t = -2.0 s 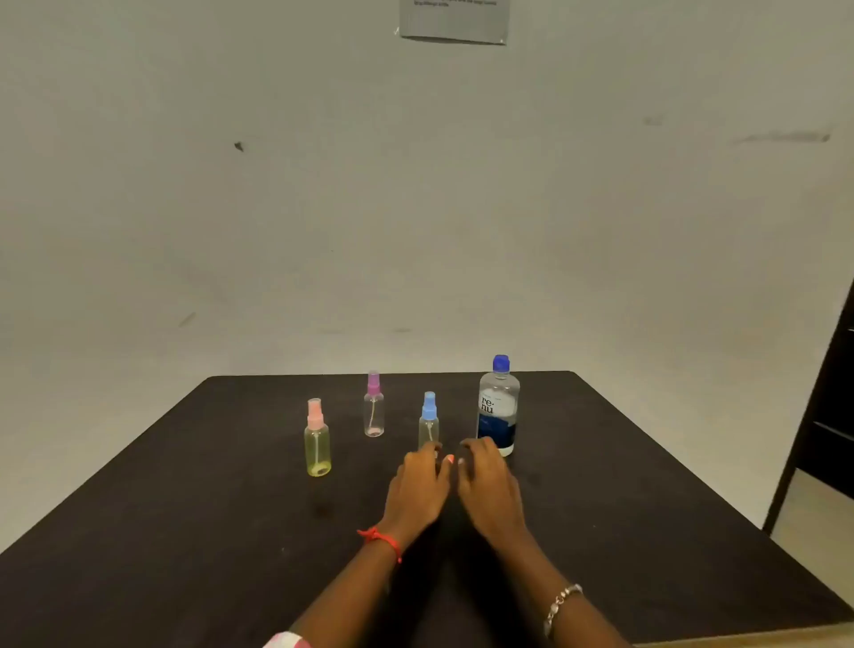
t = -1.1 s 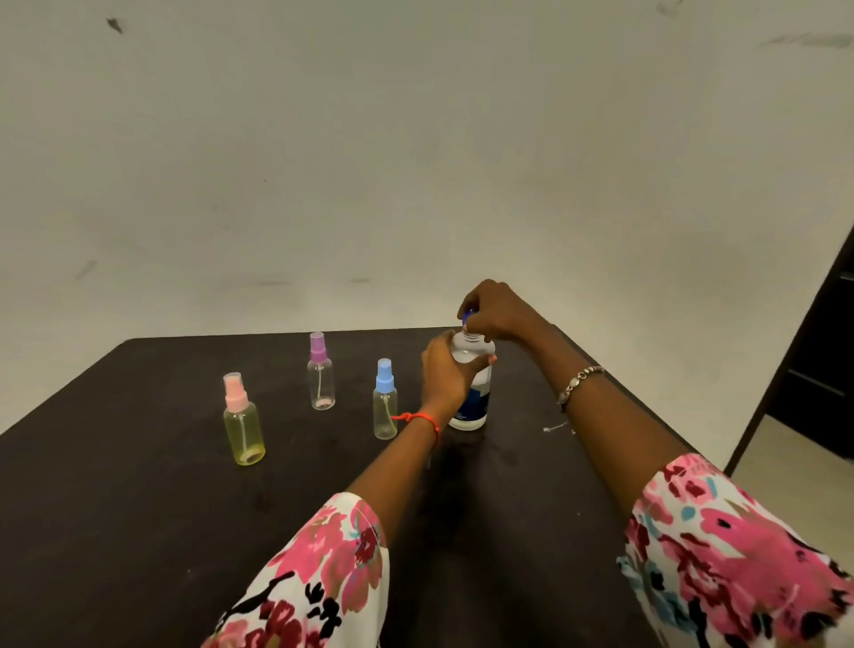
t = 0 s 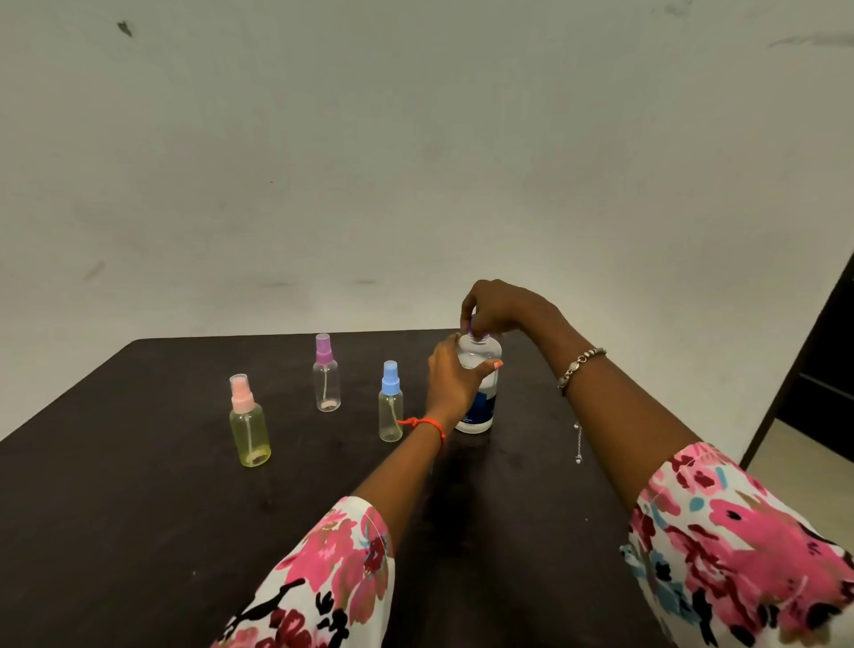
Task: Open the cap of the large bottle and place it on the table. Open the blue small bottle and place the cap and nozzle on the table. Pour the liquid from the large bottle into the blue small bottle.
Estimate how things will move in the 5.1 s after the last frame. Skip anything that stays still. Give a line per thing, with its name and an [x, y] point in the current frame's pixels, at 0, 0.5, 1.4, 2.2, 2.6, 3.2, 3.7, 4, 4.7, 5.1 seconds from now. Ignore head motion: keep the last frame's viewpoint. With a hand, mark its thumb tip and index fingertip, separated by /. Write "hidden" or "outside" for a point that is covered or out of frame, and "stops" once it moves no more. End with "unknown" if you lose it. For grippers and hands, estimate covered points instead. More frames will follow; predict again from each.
dark blue screw cap: [474, 322] [484, 366] [507, 458] hidden hidden hidden [508, 453] stops
small clear bottle of the blue sprayer: [391, 417] [391, 417] [391, 417] [395, 418] [394, 421] [394, 420] [366, 408] [360, 405] [370, 402] [381, 394]
light blue spray nozzle with tube: [390, 377] [390, 377] [390, 377] [393, 378] [393, 385] [390, 375] [429, 333] [415, 431] [418, 445] [418, 445]
left hand: [499, 359]/[464, 336] [501, 361]/[466, 338] [424, 405]/[394, 380] [399, 410]/[397, 398] [398, 412]/[397, 405] [406, 413]/[398, 396] [381, 404]/[371, 391] [377, 399]/[366, 386] [387, 395]/[374, 382] [396, 390]/[381, 369]
right hand: [468, 328]/[468, 325] [488, 312]/[483, 311] [487, 446]/[505, 429] [381, 390]/[398, 380] [361, 380]/[383, 374] [392, 386]/[387, 381] [419, 346]/[420, 342] [409, 436]/[415, 424] [446, 364]/[494, 346] [445, 378]/[482, 350]

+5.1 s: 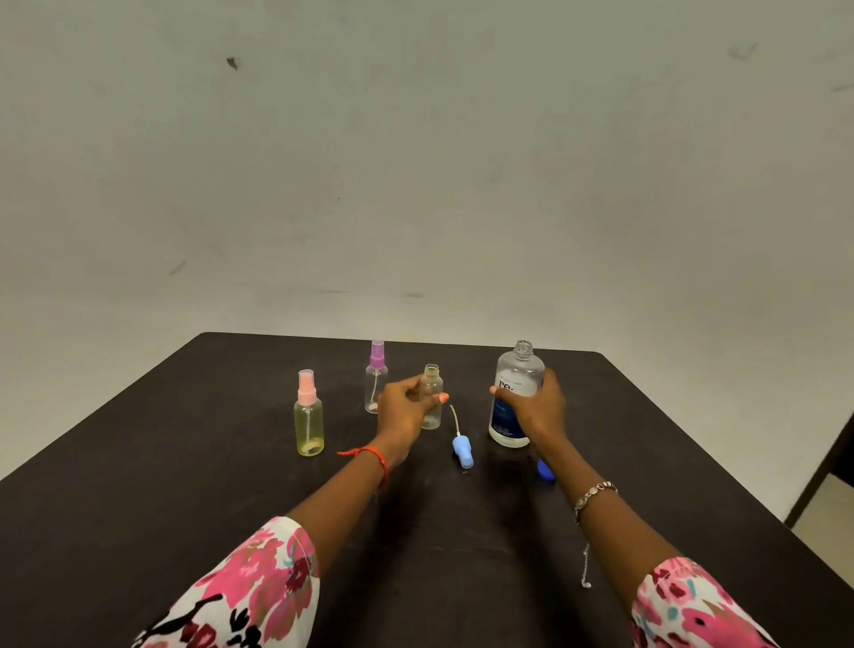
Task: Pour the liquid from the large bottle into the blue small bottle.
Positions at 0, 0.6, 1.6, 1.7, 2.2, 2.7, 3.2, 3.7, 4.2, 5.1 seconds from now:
large clear solution bottle with blue label: [515, 397] [503, 350] [510, 346] stops
small clear bottle of the blue sprayer: [431, 399] [427, 381] [429, 382] [430, 382] [430, 384] [430, 385] [431, 389] stops
left hand: [444, 397]/[430, 377] [442, 379]/[421, 360] [445, 383]/[422, 358] [447, 383]/[424, 359] [447, 387]/[427, 364] [449, 387]/[427, 363] [449, 389]/[429, 368] stops
right hand: [490, 390]/[527, 367] [474, 378]/[487, 318] [484, 377]/[485, 310] [486, 377]/[486, 310] [487, 376]/[483, 308] stops

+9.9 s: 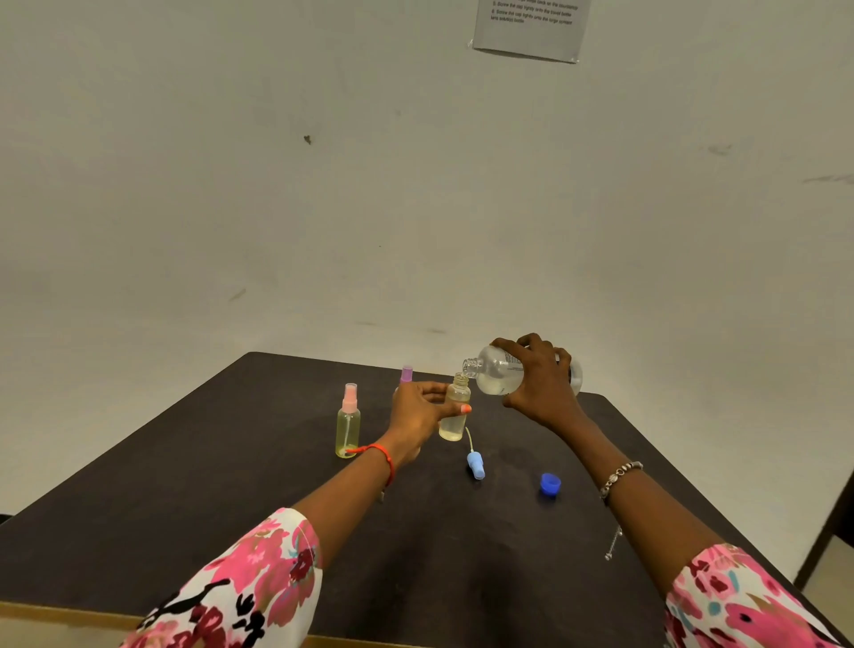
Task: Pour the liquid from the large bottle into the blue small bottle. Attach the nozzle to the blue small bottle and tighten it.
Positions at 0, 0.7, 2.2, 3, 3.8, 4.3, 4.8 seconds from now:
large clear solution bottle with blue label: [522, 371] [524, 372] [514, 376] [524, 416] stops
small clear bottle of the blue sprayer: [455, 409] [458, 410] [459, 413] [448, 421] [437, 415] [447, 413] [451, 409]
light blue spray nozzle with tube: [475, 464] [475, 464] [475, 464] [475, 464] [473, 431] [490, 313] [458, 366]
left hand: [468, 410]/[453, 391] [471, 411]/[454, 392] [474, 414]/[457, 396] [458, 422]/[445, 405] [449, 416]/[433, 399] [458, 411]/[442, 392] [463, 406]/[448, 386]
right hand: [499, 399]/[495, 343] [502, 399]/[497, 344] [493, 403]/[498, 346] [506, 412]/[537, 397] [473, 435]/[469, 429] [480, 311]/[481, 319] [448, 372]/[458, 375]

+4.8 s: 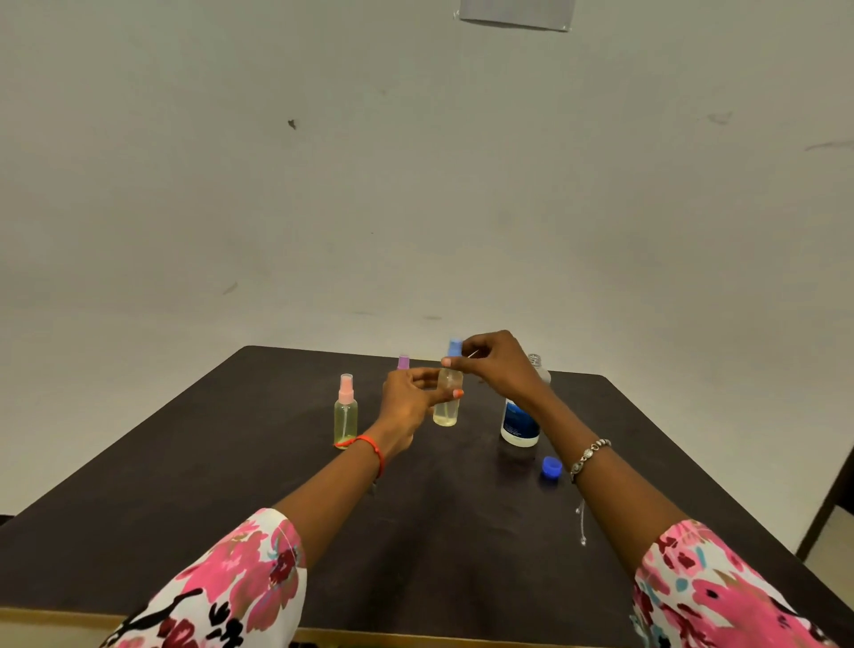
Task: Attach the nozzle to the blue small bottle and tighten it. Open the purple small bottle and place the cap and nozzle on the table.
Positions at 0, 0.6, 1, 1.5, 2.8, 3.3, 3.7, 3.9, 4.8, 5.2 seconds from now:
small clear bottle of the blue sprayer: [448, 397] [449, 398] [447, 402] [451, 404] [446, 403] [465, 416] [463, 431] stops
light blue spray nozzle with tube: [454, 353] [453, 354] [452, 360] [458, 360] [453, 364] [471, 378] [468, 394] stops
left hand: [461, 393]/[445, 374] [462, 393]/[445, 375] [462, 400]/[444, 379] [463, 399]/[450, 381] [461, 397]/[444, 376] [457, 428]/[435, 400] [454, 466]/[437, 429] [453, 474]/[440, 442] [411, 396]/[402, 387] [413, 385]/[408, 372]
right hand: [444, 359]/[454, 362] [447, 363]/[451, 353] [448, 367]/[459, 369] [442, 365]/[452, 370] [440, 372]/[455, 376] [456, 388]/[472, 395] [455, 403]/[469, 407] [453, 403]/[469, 408] [399, 375]/[401, 359] [405, 367]/[399, 348]

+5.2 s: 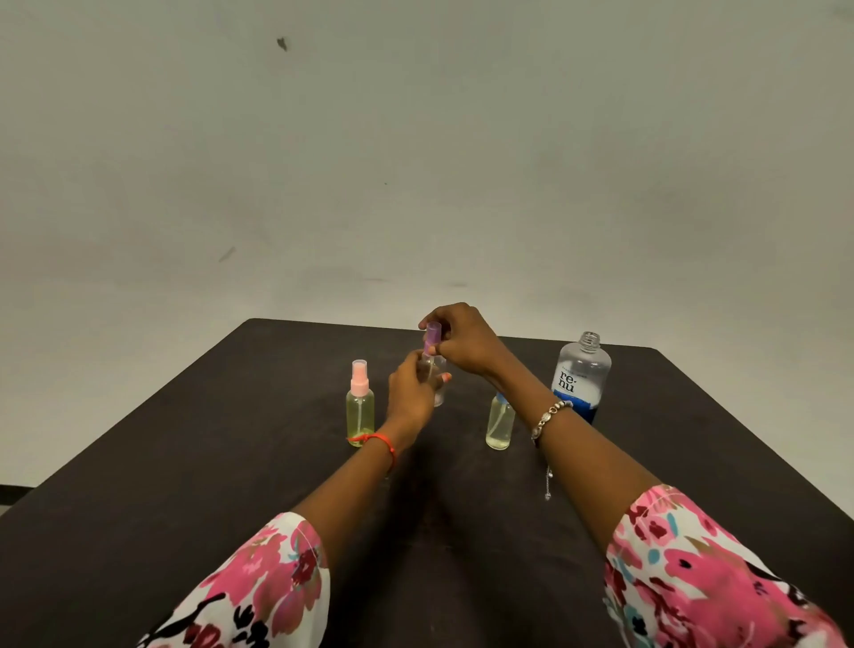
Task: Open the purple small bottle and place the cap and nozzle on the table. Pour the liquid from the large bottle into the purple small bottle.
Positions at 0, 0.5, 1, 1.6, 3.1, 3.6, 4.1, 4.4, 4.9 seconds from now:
large clear solution bottle with blue label: [579, 382] [579, 382] [579, 382] [579, 382] [578, 391] [593, 321] [563, 305] [557, 312] [556, 308]
small clear bottle of the purple sprayer: [434, 378] [448, 397] [477, 413] [425, 420] [442, 402] [451, 388] [458, 374] stops
purple spray nozzle with tube: [432, 335] [460, 344] [500, 360] [550, 444] [535, 496] stops
left hand: [439, 371]/[433, 354] [462, 387]/[447, 357] [489, 410]/[476, 376] [439, 414]/[424, 395] [455, 400]/[436, 376] [466, 386]/[441, 362] [474, 370]/[448, 342] stops
right hand: [429, 350]/[422, 327] [447, 359]/[449, 349] [498, 380]/[479, 375] [540, 455]/[527, 434] [549, 381]/[595, 359] [556, 340]/[599, 290] [524, 343]/[542, 267] [518, 349]/[529, 273] [523, 346]/[524, 268]

